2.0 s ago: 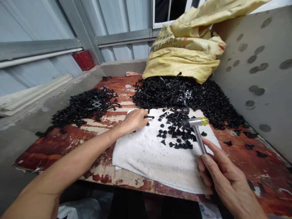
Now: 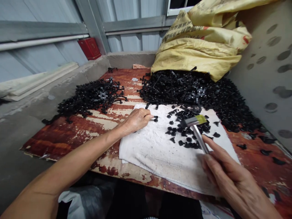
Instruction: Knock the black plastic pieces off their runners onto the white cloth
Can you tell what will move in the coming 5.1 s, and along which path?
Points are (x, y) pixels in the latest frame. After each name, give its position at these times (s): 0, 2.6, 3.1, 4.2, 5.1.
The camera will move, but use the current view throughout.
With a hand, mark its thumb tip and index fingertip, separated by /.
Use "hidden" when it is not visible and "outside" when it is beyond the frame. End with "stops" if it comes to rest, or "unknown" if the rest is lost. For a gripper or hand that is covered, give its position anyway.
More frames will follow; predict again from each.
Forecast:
small mallet with yellow and black tips: hidden (215, 137) (217, 142) (214, 146) (215, 145)
branched black plastic runner: hidden hidden (175, 131) (161, 128) (160, 128)
left hand: (150, 115)/(145, 121) (145, 92)/(147, 93) (189, 129)/(182, 130) (163, 122)/(164, 125) (164, 121)/(165, 124)

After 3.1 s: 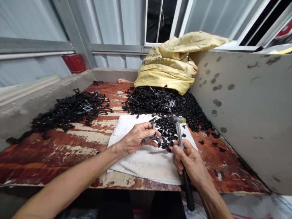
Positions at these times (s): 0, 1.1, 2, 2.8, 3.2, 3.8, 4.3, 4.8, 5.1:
small mallet with yellow and black tips: (180, 140) (180, 144) (180, 143) (180, 142) (171, 133) (161, 130) (162, 131) (160, 131) (158, 133)
branched black plastic runner: (151, 134) (143, 135) (143, 135) (143, 134) (142, 133) (142, 133) (141, 134) (147, 144) (145, 144)
left hand: (160, 132)/(157, 133) (144, 129)/(145, 132) (146, 128)/(146, 131) (146, 129)/(146, 131) (143, 131)/(144, 132) (143, 130)/(143, 132) (144, 130)/(142, 134) (149, 140)/(148, 137) (151, 143)/(146, 144)
right hand: (173, 144)/(174, 145) (173, 147)/(171, 148) (173, 147)/(171, 149) (174, 147)/(171, 148) (176, 145)/(171, 137) (176, 144)/(164, 129) (175, 143)/(164, 130) (156, 138)/(158, 143) (152, 140)/(155, 145)

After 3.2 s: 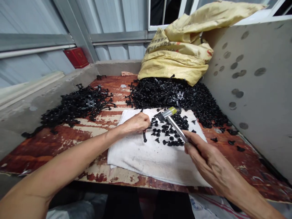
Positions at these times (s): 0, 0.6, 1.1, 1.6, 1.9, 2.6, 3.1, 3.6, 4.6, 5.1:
small mallet with yellow and black tips: (178, 131) (167, 127) (168, 127) (165, 128) (163, 130) (183, 141) (183, 141) (173, 134) (170, 134) (178, 136)
branched black plastic runner: (146, 130) (145, 129) (145, 131) (150, 142) (149, 142) (147, 127) (147, 127) (147, 128) (146, 129) (141, 128)
left hand: (147, 127)/(147, 128) (147, 126)/(146, 128) (147, 126)/(146, 130) (153, 137)/(152, 134) (155, 141)/(150, 142) (149, 125)/(146, 127) (150, 125)/(147, 127) (151, 125)/(148, 126) (149, 127)/(148, 128) (146, 127)/(144, 126)
right hand: (184, 144)/(177, 135) (184, 142)/(170, 125) (183, 141)/(170, 126) (160, 136)/(163, 141) (155, 139)/(160, 144) (176, 148)/(176, 152) (175, 148)/(175, 152) (186, 155)/(175, 133) (186, 152)/(172, 134) (186, 155)/(178, 134)

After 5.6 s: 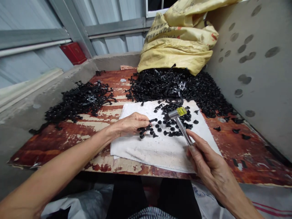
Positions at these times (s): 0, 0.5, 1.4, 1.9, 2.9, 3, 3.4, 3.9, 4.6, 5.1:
small mallet with yellow and black tips: (185, 133) (186, 133) (187, 133) (180, 132) (170, 131) (179, 129) (175, 128) (178, 130) (167, 137) (169, 141)
branched black plastic runner: (147, 127) (149, 129) (149, 128) (151, 132) (150, 133) (150, 133) (149, 138) (159, 126) (151, 136) (149, 139)
left hand: (151, 124)/(149, 128) (153, 128)/(151, 132) (153, 128)/(151, 132) (151, 129)/(150, 133) (151, 130)/(149, 133) (153, 131)/(149, 132) (157, 136)/(150, 140) (154, 130)/(151, 133) (151, 131)/(153, 128) (150, 136)/(150, 139)
right hand: (190, 147)/(184, 130) (190, 147)/(186, 130) (191, 147)/(186, 129) (188, 149)/(180, 129) (186, 148)/(172, 130) (186, 144)/(177, 128) (173, 137)/(175, 143) (165, 141)/(171, 139) (160, 154)/(159, 147) (158, 156)/(159, 152)

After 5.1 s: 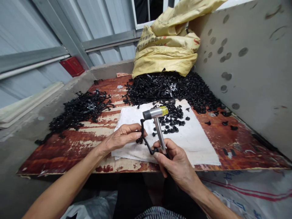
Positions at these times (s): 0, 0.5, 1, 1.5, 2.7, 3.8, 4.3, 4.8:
small mallet with yellow and black tips: (161, 137) (171, 134) (179, 132) (179, 132) (171, 129) (175, 120) (184, 126) (186, 127)
branched black plastic runner: (144, 137) (147, 129) (148, 126) (148, 126) (149, 127) (145, 124) hidden hidden
left hand: (144, 134)/(146, 137) (150, 126)/(146, 133) (153, 124)/(145, 128) (154, 124)/(146, 128) (150, 126)/(146, 129) (148, 123)/(143, 128) (118, 97)/(117, 100) (123, 87)/(126, 92)
right hand: (153, 151)/(154, 148) (164, 143)/(163, 141) (172, 141)/(171, 139) (172, 141)/(171, 139) (177, 142)/(171, 126) (178, 131)/(173, 120) (179, 134)/(178, 134) (182, 135)/(179, 134)

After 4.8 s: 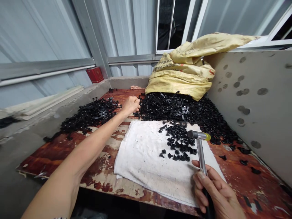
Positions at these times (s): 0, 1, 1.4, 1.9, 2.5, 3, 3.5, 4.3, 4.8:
small mallet with yellow and black tips: (202, 159) (221, 169) (217, 167) (217, 168) (217, 168) (216, 168) (216, 167) (182, 161) (183, 156)
branched black plastic runner: hidden (198, 193) (156, 152) (157, 156) (151, 159) (150, 160) (150, 160) stops
left hand: (138, 101)/(140, 107) (204, 187)/(194, 193) (165, 149)/(159, 153) (164, 150)/(163, 156) (159, 154)/(151, 160) (157, 154)/(151, 159) (157, 154)/(151, 160) (156, 156)/(152, 160) (155, 157)/(152, 162)
right hand: (197, 169)/(192, 165) (204, 173)/(208, 176) (205, 176)/(205, 174) (206, 175)/(207, 174) (204, 176)/(206, 174) (203, 175)/(206, 174) (202, 175)/(206, 174) (190, 181)/(184, 160) (200, 188)/(188, 159)

